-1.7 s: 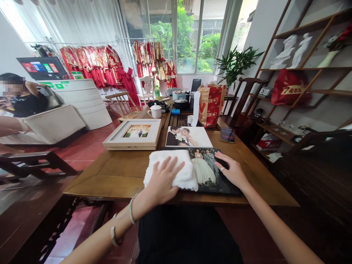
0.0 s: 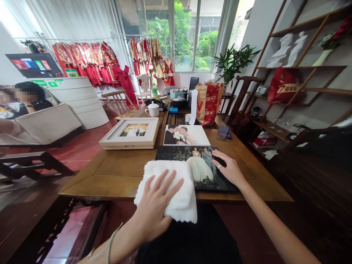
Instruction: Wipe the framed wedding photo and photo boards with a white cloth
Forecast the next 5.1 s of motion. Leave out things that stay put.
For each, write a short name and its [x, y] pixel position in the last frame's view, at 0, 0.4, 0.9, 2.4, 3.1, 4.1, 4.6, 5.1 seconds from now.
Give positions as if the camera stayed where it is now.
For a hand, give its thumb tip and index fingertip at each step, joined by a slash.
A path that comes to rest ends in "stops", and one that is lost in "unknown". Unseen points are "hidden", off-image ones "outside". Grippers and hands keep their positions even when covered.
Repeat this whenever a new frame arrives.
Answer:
white cloth: [167, 188] [173, 156] [166, 178] [178, 165] [195, 186] [205, 181] [196, 148] [197, 186]
left hand: [161, 215]/[183, 180] [176, 168]/[186, 151] [165, 200]/[183, 172] [182, 179]/[192, 161] [208, 209]/[211, 179] [220, 201]/[218, 173] [200, 160]/[211, 151] [210, 208]/[215, 181]

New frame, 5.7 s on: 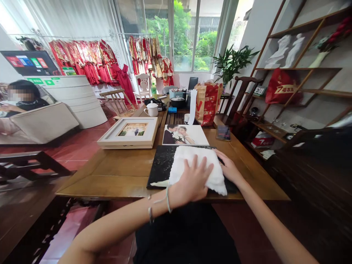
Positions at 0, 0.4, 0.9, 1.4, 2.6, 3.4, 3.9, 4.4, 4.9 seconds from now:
white cloth: [197, 169] [196, 173] [196, 175] [190, 158] [190, 171] [180, 158] [179, 168] [172, 160] [174, 167]
left hand: [207, 186]/[213, 165] [209, 189]/[213, 168] [209, 198]/[213, 172] [201, 171]/[204, 155] [198, 189]/[207, 167] [186, 171]/[195, 155] [179, 186]/[195, 165] [170, 175]/[184, 156] [171, 182]/[182, 159]

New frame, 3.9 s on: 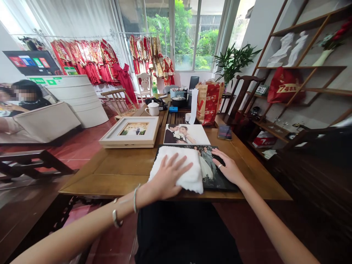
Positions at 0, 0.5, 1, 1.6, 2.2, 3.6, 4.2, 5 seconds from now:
white cloth: [177, 168] [170, 160] [171, 167] [167, 171] [173, 149] [192, 181] [190, 164] [198, 154]
left hand: [176, 185]/[193, 164] [168, 175]/[182, 156] [168, 181]/[180, 158] [163, 190]/[180, 166] [176, 157]/[181, 144] [201, 203]/[203, 171] [197, 182]/[203, 159] [203, 167]/[208, 151]

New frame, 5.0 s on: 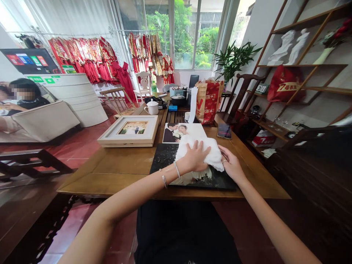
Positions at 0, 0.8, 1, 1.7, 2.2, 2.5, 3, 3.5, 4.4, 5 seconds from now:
white cloth: [200, 152] [191, 154] [185, 155] [189, 153] [190, 181] [184, 153] [183, 180] [179, 148] [173, 149] [172, 185]
left hand: [205, 165]/[210, 148] [203, 165]/[200, 147] [197, 167]/[196, 148] [197, 165]/[200, 148] [196, 201]/[205, 172] [189, 164]/[196, 148] [184, 200]/[199, 172] [182, 158]/[191, 145] [173, 160]/[184, 145] [158, 206]/[188, 179]
right hand: [218, 155]/[216, 145] [214, 156]/[210, 150] [213, 158]/[209, 151] [213, 158]/[210, 151] [212, 155]/[209, 149] [214, 158]/[211, 151] [213, 155]/[210, 149] [216, 158]/[212, 152] [217, 158]/[213, 151] [216, 155]/[211, 148]

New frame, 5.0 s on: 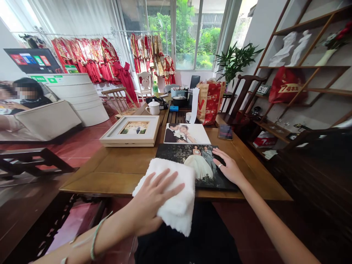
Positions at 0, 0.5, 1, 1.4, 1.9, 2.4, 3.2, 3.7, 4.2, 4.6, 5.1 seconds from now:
white cloth: [167, 191] [173, 149] [168, 187] [175, 155] [184, 187] [182, 153] [189, 156] [198, 188] [198, 161] [194, 165] [190, 169]
left hand: [152, 213]/[184, 185] [177, 159]/[184, 145] [158, 207]/[186, 179] [178, 166]/[188, 150] [182, 210]/[199, 179] [185, 166]/[193, 149] [192, 168]/[200, 153] [208, 211]/[212, 179] [210, 177]/[209, 155] [199, 179]/[207, 160] [197, 185]/[204, 163]

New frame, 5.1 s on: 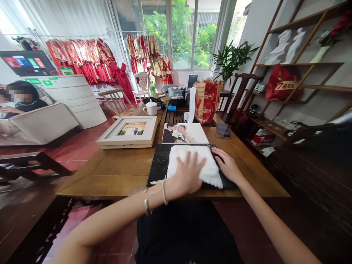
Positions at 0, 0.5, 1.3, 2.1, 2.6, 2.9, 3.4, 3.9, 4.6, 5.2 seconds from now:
white cloth: [193, 166] [198, 171] [189, 157] [180, 148] [177, 179] [176, 154] [169, 165] [175, 156] [189, 179] [195, 171]
left hand: [200, 181]/[206, 160] [205, 190]/[215, 166] [193, 168]/[202, 151] [184, 159]/[191, 144] [169, 197]/[192, 172] [180, 165]/[187, 150] [165, 180]/[182, 162] [177, 168]/[187, 152] [189, 197]/[205, 172] [202, 189]/[210, 165]

